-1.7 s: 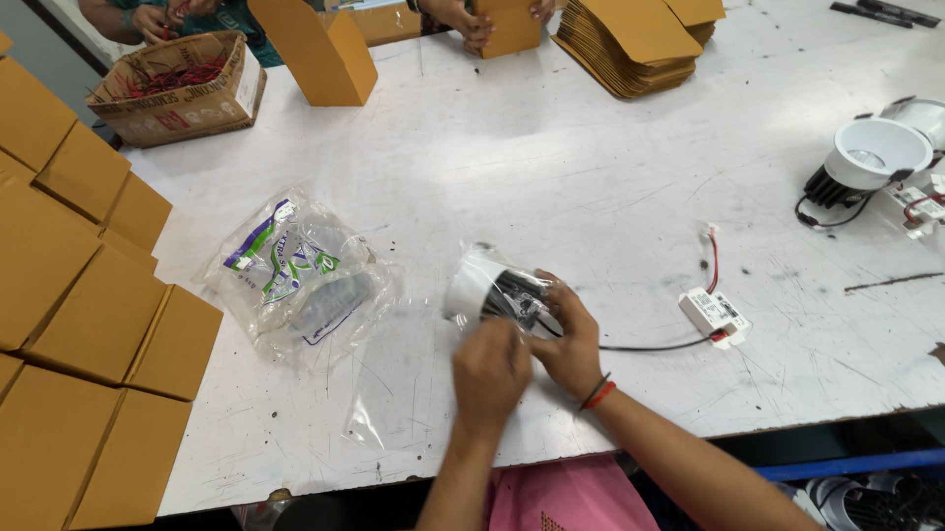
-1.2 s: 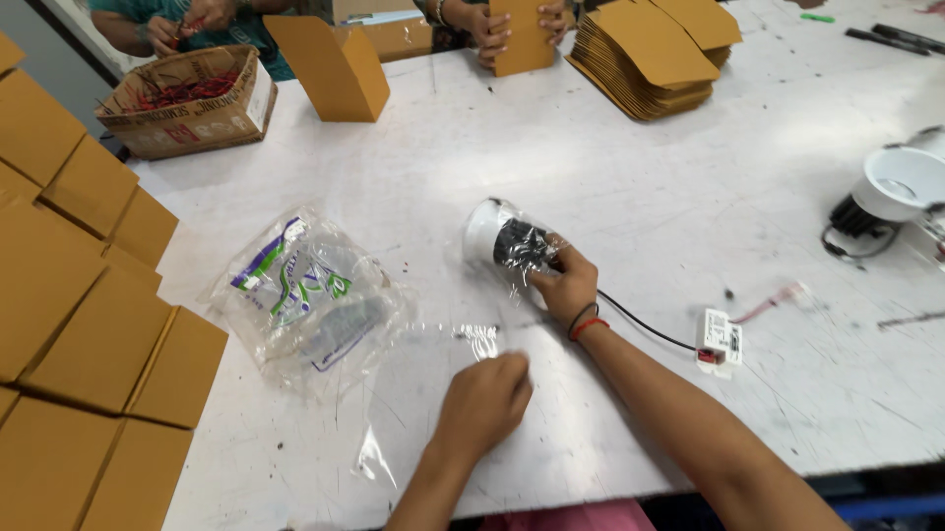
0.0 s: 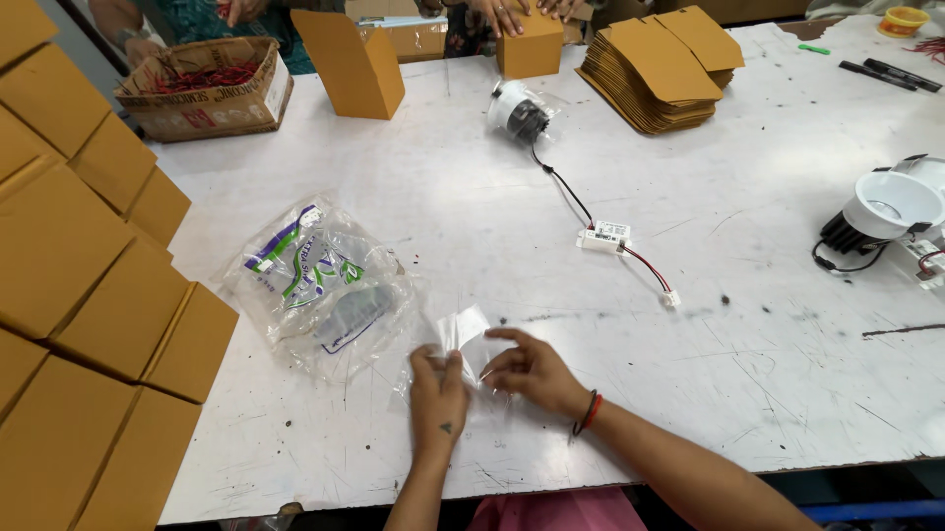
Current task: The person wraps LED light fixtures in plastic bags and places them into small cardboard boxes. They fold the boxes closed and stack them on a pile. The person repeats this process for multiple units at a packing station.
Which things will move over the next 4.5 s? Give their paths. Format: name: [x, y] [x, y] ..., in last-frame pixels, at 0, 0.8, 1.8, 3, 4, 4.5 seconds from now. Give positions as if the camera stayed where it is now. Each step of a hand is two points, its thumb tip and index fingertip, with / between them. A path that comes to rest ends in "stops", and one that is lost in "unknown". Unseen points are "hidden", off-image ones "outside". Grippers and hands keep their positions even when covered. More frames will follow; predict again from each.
white and black LED light fixture: [880, 212] [880, 212] [880, 212] [880, 212] [889, 202] [750, 299]
small clear plastic bag: [455, 354] [436, 379] [450, 386] [449, 392] [461, 357] [464, 342]
left hand: [453, 352]/[433, 352] [492, 359]/[477, 326] [478, 348]/[490, 358] [500, 379]/[482, 376] [483, 386]/[484, 368] [485, 388]/[491, 357]
right hand: [496, 379]/[491, 331] [517, 351]/[511, 317] [510, 370]/[509, 366] [502, 379]/[520, 380] [828, 209]/[882, 190] [735, 330]/[792, 284]

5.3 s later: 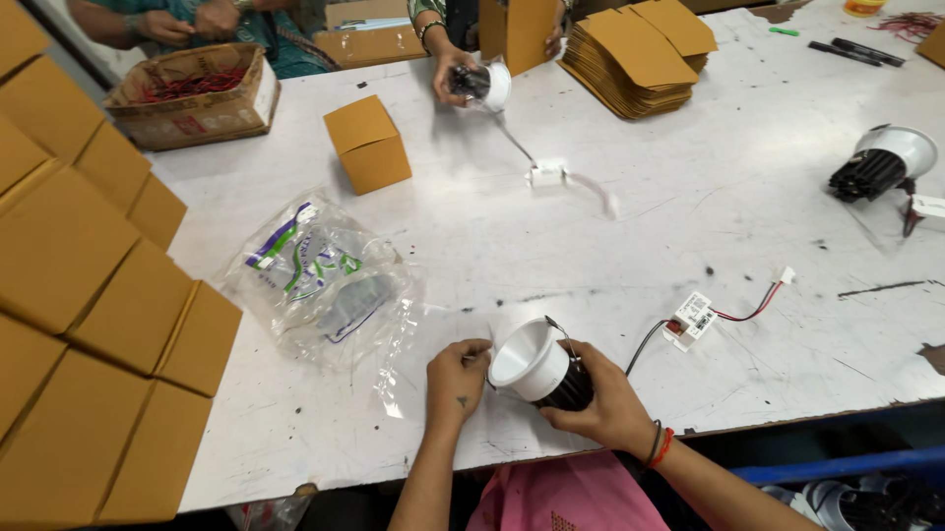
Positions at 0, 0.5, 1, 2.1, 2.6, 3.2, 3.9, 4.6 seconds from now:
white and black LED light fixture: [540, 367] [496, 380] [488, 324] [426, 368] [497, 237] [469, 119] [477, 112] [477, 112]
small brown cardboard box: [368, 145] [368, 145] [368, 145] [368, 145] [368, 145] [368, 145] [353, 126] [221, 197]
plastic packet with purple and green print: [320, 280] [320, 280] [320, 280] [320, 280] [320, 280] [320, 280] [318, 271] [405, 302]
small clear plastic bag: [433, 361] [401, 366] [426, 321] [419, 366] [498, 237] [470, 119] [478, 115] [478, 115]
left hand: [487, 351]/[488, 344] [454, 336]/[451, 336] [479, 352]/[477, 345] [511, 339]/[510, 336] [530, 345]/[525, 330] [530, 365]/[516, 352] [388, 312]/[368, 275] [451, 346]/[447, 357]
right hand: [545, 413]/[558, 345] [517, 414]/[501, 348] [497, 361]/[517, 314] [478, 394]/[476, 355] [504, 265]/[531, 249] [472, 137]/[489, 122] [329, 141]/[334, 108] [210, 177]/[215, 142]

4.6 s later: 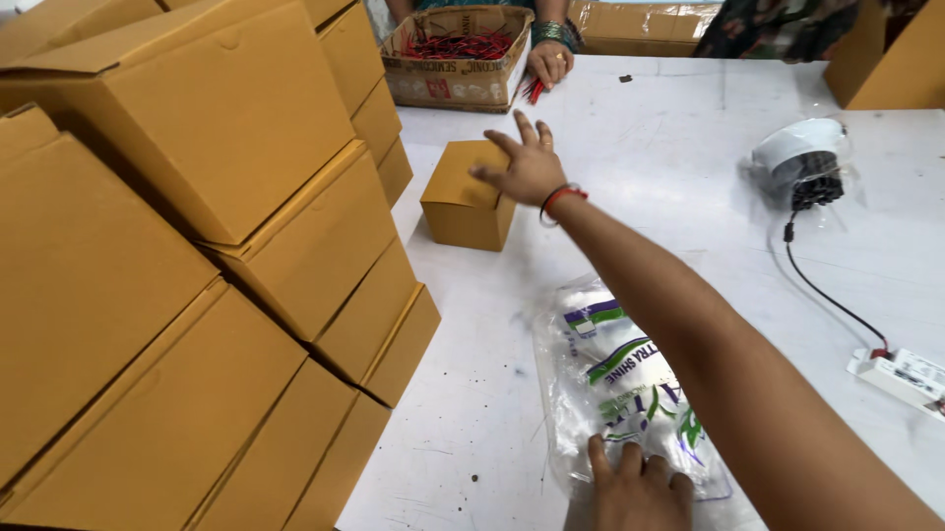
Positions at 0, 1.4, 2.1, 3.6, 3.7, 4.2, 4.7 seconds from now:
small brown cardboard box: [471, 195] [487, 264] stops
plastic packet with purple and green print: [628, 386] [694, 458] [706, 492] [914, 433] stops
small clear plastic bag: hidden hidden outside [834, 517] [835, 509] outside [826, 501]
left hand: [683, 481]/[666, 486] outside outside outside/[875, 488] outside/[864, 487] [866, 529]/[844, 515] [802, 497]/[781, 494]
right hand: [474, 176]/[489, 138] outside/[684, 519] outside/[740, 517] outside outside outside outside

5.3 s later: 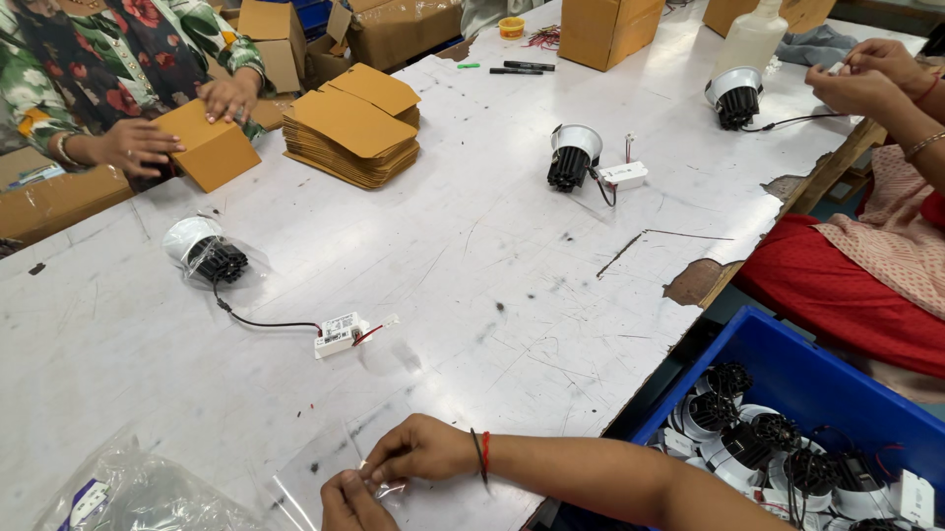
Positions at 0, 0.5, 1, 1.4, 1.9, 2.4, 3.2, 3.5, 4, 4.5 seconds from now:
white and black LED light fixture: [735, 97] [735, 97] [735, 97] [735, 97] [735, 97] [735, 97] [735, 97] [735, 97] [735, 97] [575, 201]
small clear plastic bag: [343, 465] [333, 472] [325, 482] [324, 484] [328, 485] [319, 486] [345, 524] outside [385, 529] [377, 523]
left hand: [345, 475]/[356, 478] [346, 474]/[348, 475] [345, 475]/[346, 473] [343, 480]/[351, 475] [341, 478]/[350, 468] [345, 480]/[355, 470] [323, 510]/[325, 528] [346, 529]/outside outside/[349, 503] outside/[367, 492]
right hand: [376, 474]/[371, 478] [368, 466]/[368, 475] [370, 473]/[381, 477] [365, 476]/[382, 481] [366, 467]/[375, 475] [365, 469]/[390, 475] [389, 415]/[395, 414] [368, 503]/[376, 504] [440, 297]/[443, 272] [551, 225]/[584, 191]

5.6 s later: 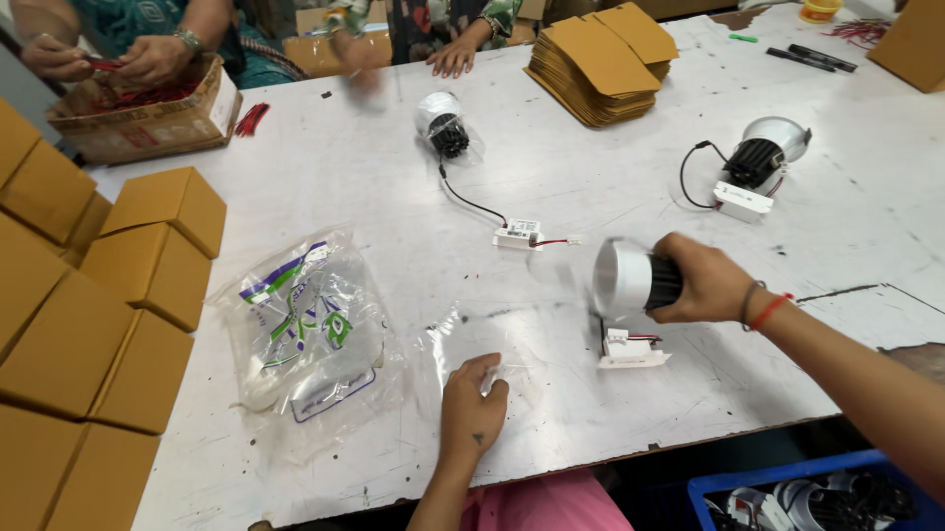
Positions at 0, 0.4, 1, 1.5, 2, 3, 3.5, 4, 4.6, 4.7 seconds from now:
white and black LED light fixture: [636, 280] [570, 382] [513, 421] [506, 375] [515, 330] [445, 336] [433, 191] [424, 156] stops
small clear plastic bag: [480, 358] [472, 353] [450, 346] [450, 326] [483, 311] [441, 332] [433, 191] [422, 158] stops
left hand: [494, 381]/[494, 358] [495, 373]/[503, 356] [468, 375]/[466, 360] [499, 394]/[495, 386] [502, 380]/[498, 377] [509, 360]/[506, 348] [442, 372]/[431, 358] [402, 350]/[392, 333] [252, 353]/[252, 341] [271, 349]/[269, 339]
right hand: [651, 317]/[656, 255] [576, 418]/[602, 348] [532, 441]/[526, 383] [513, 406]/[523, 340] [517, 360]/[532, 330] [463, 357]/[470, 318] [432, 211]/[477, 191] [379, 298]/[364, 284] [372, 403]/[369, 388] [375, 395]/[363, 388]

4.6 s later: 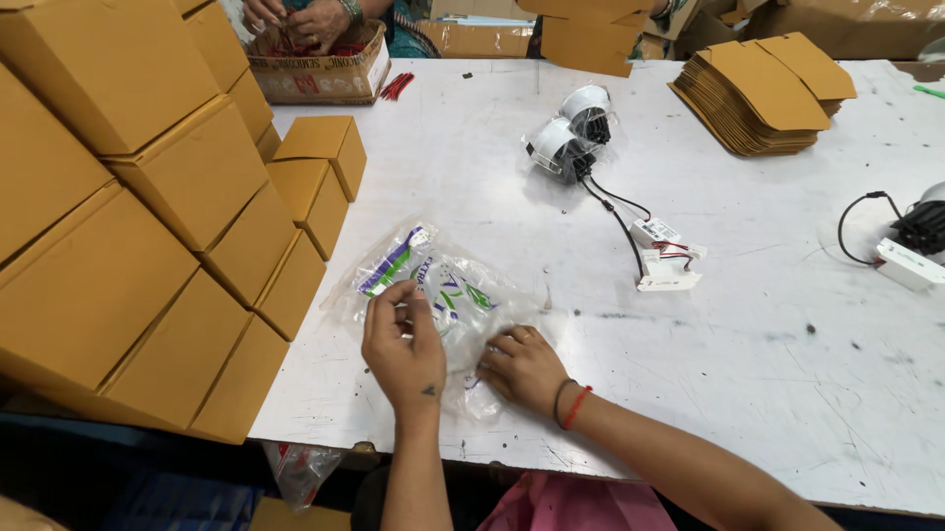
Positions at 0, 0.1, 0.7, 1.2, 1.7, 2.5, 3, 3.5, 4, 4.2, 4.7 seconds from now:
white and black LED light fixture: [926, 224] [926, 224] [926, 224] [926, 224] [926, 224] [926, 224] [926, 224] outside [915, 236] [890, 271] [729, 359]
small clear plastic bag: [475, 386] [474, 384] [611, 420] [565, 396] [580, 407] [578, 409] [571, 383] [568, 357] [524, 363] [533, 374] [533, 363]
left hand: [416, 293]/[416, 282] [434, 293]/[432, 284] [618, 414]/[601, 387] [531, 349]/[520, 322] [586, 365]/[583, 371] [600, 366]/[592, 383] [590, 373]/[581, 344] [605, 396]/[618, 371] [581, 402]/[580, 360] [586, 386]/[584, 358] [591, 378]/[590, 357]
right hand: [482, 371]/[482, 356] [488, 365]/[480, 355] [632, 364]/[625, 365] [619, 364]/[608, 362] [598, 376]/[604, 391] [602, 386]/[607, 395] [611, 387]/[615, 368] [922, 208]/outside [915, 226]/[922, 248] [886, 288]/[935, 269] [745, 402]/[766, 334]

